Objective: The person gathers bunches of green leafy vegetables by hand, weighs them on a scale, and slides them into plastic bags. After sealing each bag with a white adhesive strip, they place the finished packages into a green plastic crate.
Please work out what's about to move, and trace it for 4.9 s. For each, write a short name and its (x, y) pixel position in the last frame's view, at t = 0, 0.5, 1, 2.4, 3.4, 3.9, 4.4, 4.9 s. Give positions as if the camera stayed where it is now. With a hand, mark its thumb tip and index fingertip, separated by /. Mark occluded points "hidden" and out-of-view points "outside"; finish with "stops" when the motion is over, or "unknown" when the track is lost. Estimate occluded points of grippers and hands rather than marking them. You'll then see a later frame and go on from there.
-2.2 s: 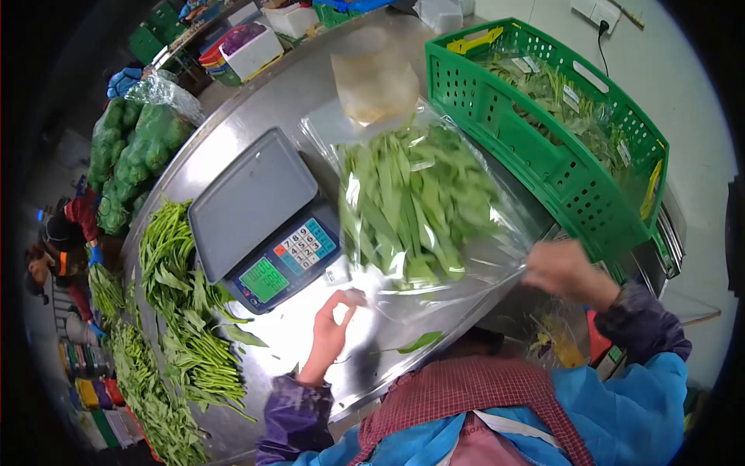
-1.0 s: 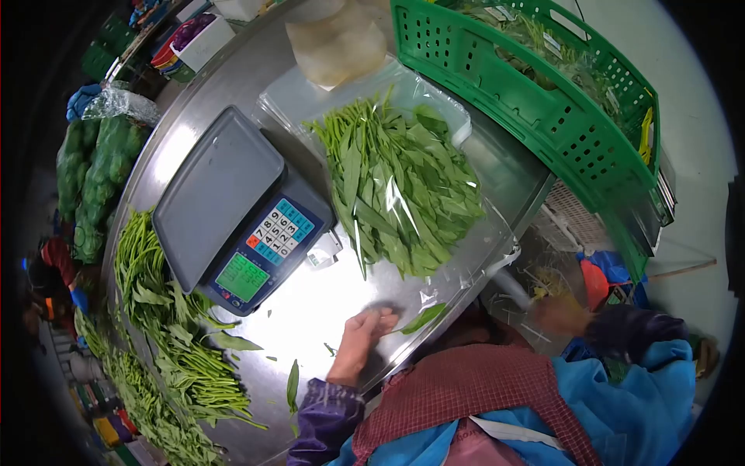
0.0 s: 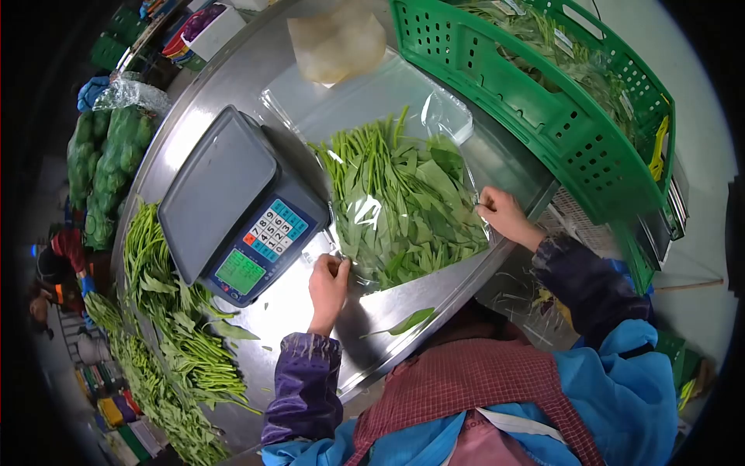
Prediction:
clear labeled bag filled with leafy greens: (402, 204) (339, 158) (395, 228) outside (508, 17) stops
translucent beige plastic sheet: (336, 44) (336, 44) (336, 44) (336, 44) (336, 44) (336, 34) (361, 164) (382, 144)
left hand: (347, 261)/(337, 263) (214, 246)/(245, 231) (388, 279)/(373, 260) (421, 232)/(414, 206) (352, 273)/(349, 260) (321, 315)/(321, 306) (249, 405)/(240, 406) (229, 411)/(227, 405)
right hand: (476, 206)/(485, 207) (526, 93)/(484, 106) (451, 240)/(454, 223) outside (384, 48)/(380, 32) (402, 45)/(397, 37) (337, 175)/(331, 157) (214, 391)/(207, 382)

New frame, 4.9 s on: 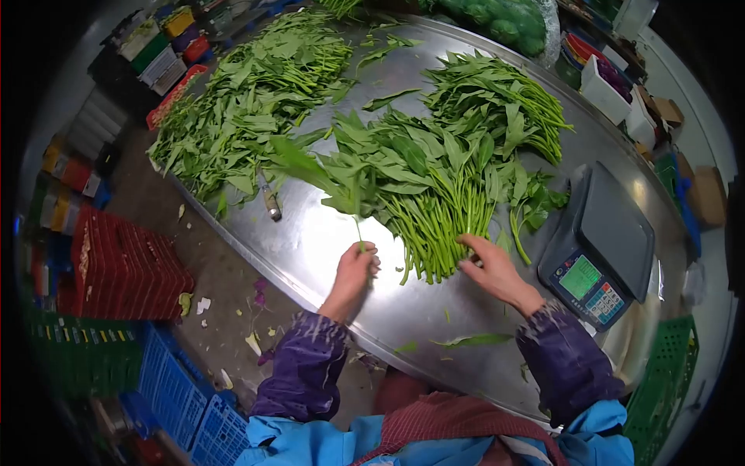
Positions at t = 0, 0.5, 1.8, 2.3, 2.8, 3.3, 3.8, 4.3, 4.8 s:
large bunch of leafy greens: (410, 192) (402, 184) (370, 194) (344, 188) (422, 273) (474, 261) (668, 191) (629, 226) (629, 226)
left hand: (372, 257)/(375, 249) (441, 224)/(438, 219) (367, 227)/(371, 226) (413, 332)/(406, 298) (443, 342)/(455, 335) (493, 340)/(484, 317) (663, 243)/(657, 232) (625, 226)/(604, 209) (510, 380)/(523, 367)
right hand: (462, 265)/(462, 244) (433, 256)/(447, 223) (425, 222)/(426, 223) (439, 258)/(421, 264) (459, 345)/(456, 332) (502, 348)/(511, 322) (670, 251)/(667, 238) (651, 303)/(655, 291) (607, 365)/(624, 342)

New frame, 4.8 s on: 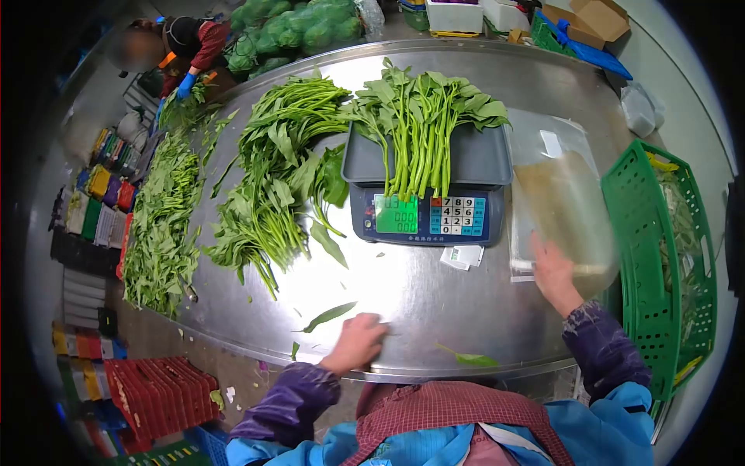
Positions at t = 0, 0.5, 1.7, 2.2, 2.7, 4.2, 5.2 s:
translucent beige plastic sheet: (567, 221) (558, 236) (543, 275) (543, 275) (543, 275) (543, 275) (547, 345)
large bunch of leafy greens: (424, 126) (424, 126) (422, 117) (418, 123) (418, 123) (611, 210) (584, 256)
small handful of leafy green stems: hidden hidden (387, 110) (169, 142) (236, 265) (263, 292) (263, 292)
left hand: (379, 344)/(386, 327) (348, 182)/(343, 169) (411, 143)/(401, 130) (202, 186)/(189, 177) (248, 283)/(235, 270) (578, 279)/(571, 257) (514, 249)/(515, 249)
right hand: (535, 272)/(539, 235) (549, 281)/(551, 248) (425, 165)/(428, 157) (460, 157)/(463, 152) (486, 168)/(488, 164) (593, 285)/(598, 267) (583, 343)/(589, 341)

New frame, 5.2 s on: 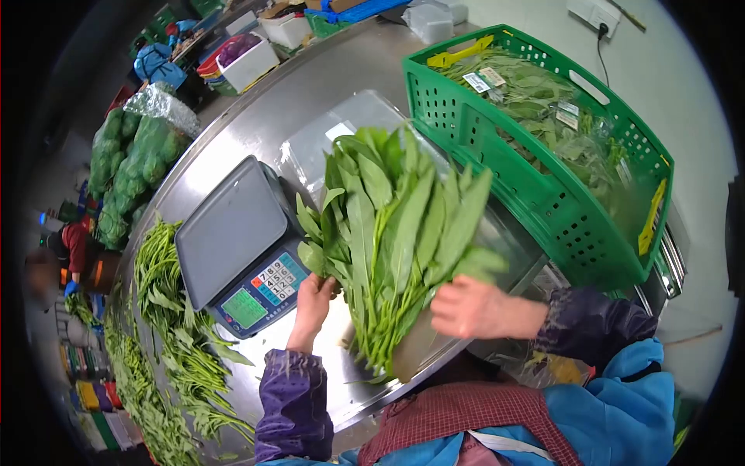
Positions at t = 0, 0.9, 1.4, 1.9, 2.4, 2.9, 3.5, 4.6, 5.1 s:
translucent beige plastic sheet: (421, 340) (403, 343) (449, 320) (465, 306) (437, 255) (398, 257) (399, 273) (400, 302) (390, 295)
large bunch of leafy greens: (390, 239) (447, 383) (476, 327) (483, 300) (466, 290) (404, 290) (396, 305) (351, 308) (358, 304)
clear plastic bag with label: (355, 146) (355, 146) (374, 181) (376, 183) (401, 235) (395, 252) (398, 288) stops
left hand: (333, 277)/(338, 274) (406, 396)/(416, 380) (390, 240)/(390, 236) (390, 230)/(391, 224) (476, 291)/(490, 278) (372, 323)/(353, 296) (379, 394)/(382, 384) (317, 292)/(321, 265) (349, 316)/(362, 289)
right hand: (451, 322)/(454, 319) (445, 369)/(439, 336) (488, 363)/(487, 305) (500, 346)/(510, 288) (463, 298)/(476, 248) (418, 291)/(435, 246) (473, 360)/(482, 359) (447, 193)/(470, 210) (336, 318)/(333, 300)

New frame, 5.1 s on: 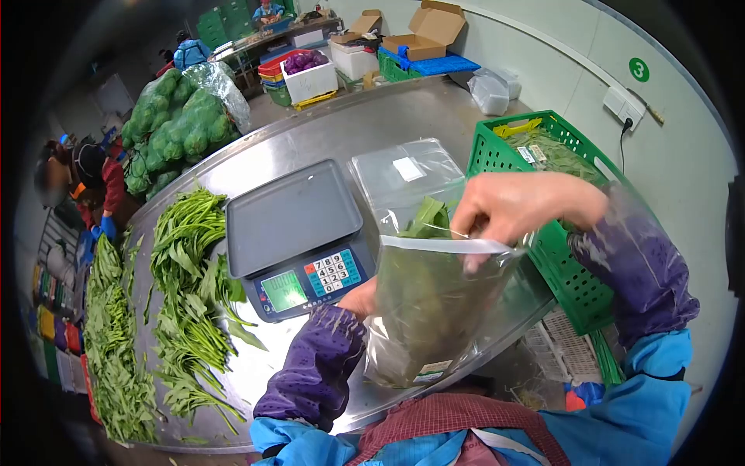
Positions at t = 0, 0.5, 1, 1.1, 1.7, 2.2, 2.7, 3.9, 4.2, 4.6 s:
translucent beige plastic sheet: (433, 305) (502, 45) (367, 152) stops
large bunch of leafy greens: (433, 291) (440, 278) (449, 276) (457, 266) (505, 269) (451, 284) (427, 310) (411, 336) (408, 341) (403, 342)
clear plastic bag with label: (435, 301) (443, 275) (449, 273) (457, 263) (505, 266) (461, 275) (440, 301) (419, 331) (417, 338) (409, 339)
left hand: (416, 304)/(428, 285) (405, 295)/(412, 276) (356, 192)/(382, 185) (350, 162)/(363, 167) (452, 297)/(454, 287) (400, 325)/(395, 289) (374, 350)/(374, 317) (371, 332)/(377, 337) stops
right hand: (476, 261)/(469, 253) outside/(625, 2) (536, 199)/(536, 209) (539, 186)/(539, 199) (578, 193)/(566, 199) (568, 266)/(562, 275) (540, 298)/(531, 294) (443, 301)/(426, 302) (422, 328)/(411, 333) (405, 340)/(402, 333)

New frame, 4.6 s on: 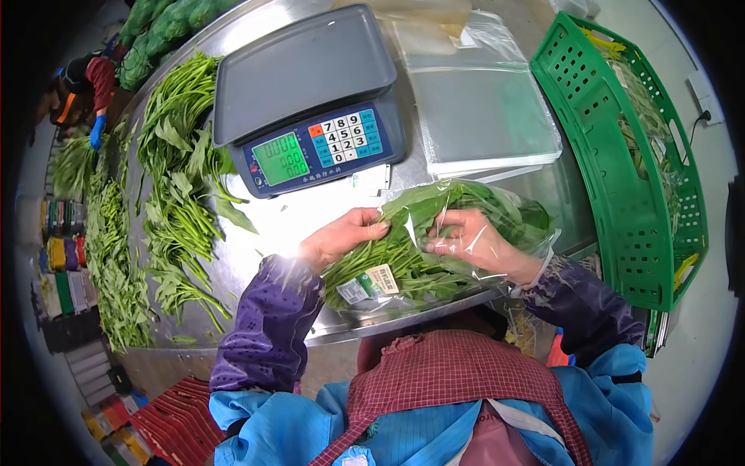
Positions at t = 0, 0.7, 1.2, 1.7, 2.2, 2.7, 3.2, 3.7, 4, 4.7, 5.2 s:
large bunch of leafy greens: (425, 247) (434, 245) (447, 240) (447, 237) (459, 230) (480, 224) (486, 213) (584, 57) (545, 107) (480, 141) (482, 146)
clear plastic bag with label: (433, 245) (437, 246) (453, 241) (450, 238) (459, 230) (480, 224) (492, 202) (575, 39) (540, 119) (475, 151) (479, 154)
left hand: (387, 226)/(394, 228) (388, 224)/(391, 228) (392, 224)/(400, 224) (382, 237)/(374, 199) (375, 220)/(364, 189) (476, 144)/(474, 130) (457, 57)/(457, 67) outside (363, 110)/(365, 107) (420, 239)/(419, 230) (414, 232)/(429, 239)
right hand: (429, 247)/(426, 236) (424, 247)/(422, 238) (446, 259)/(436, 257) (443, 234)/(455, 245) (541, 243)/(551, 239) (570, 274)/(587, 247) (594, 214)/(584, 226) unknown

